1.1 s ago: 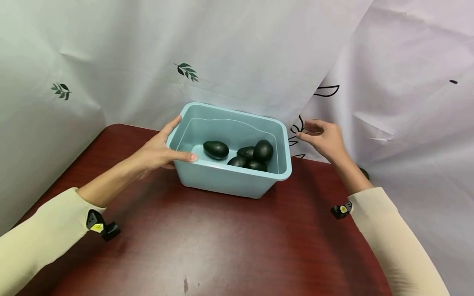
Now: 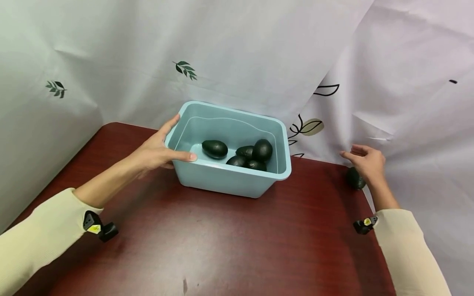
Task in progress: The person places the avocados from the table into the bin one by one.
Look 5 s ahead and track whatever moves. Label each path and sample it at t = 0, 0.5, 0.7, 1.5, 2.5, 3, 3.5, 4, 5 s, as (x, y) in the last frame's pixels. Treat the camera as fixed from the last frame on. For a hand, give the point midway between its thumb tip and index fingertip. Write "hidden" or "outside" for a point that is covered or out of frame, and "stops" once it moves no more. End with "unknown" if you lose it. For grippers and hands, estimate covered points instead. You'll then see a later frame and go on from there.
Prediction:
dark green avocado: (355, 178) (355, 178) (355, 178) (357, 178) (350, 174) (348, 172) (344, 165) (339, 157) (323, 141)
right hand: (347, 149) (355, 157) (357, 162) (364, 170) (355, 175) (354, 173) (350, 165) (343, 158) (323, 140)

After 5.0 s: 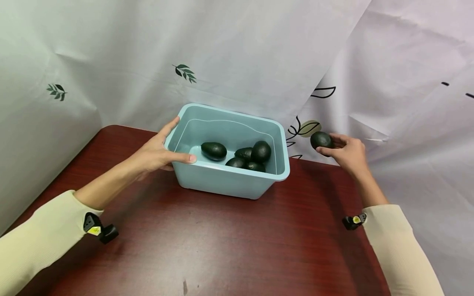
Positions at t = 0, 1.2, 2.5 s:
dark green avocado: (321, 141) (302, 129) (278, 113)
right hand: (321, 141) (302, 129) (278, 112)

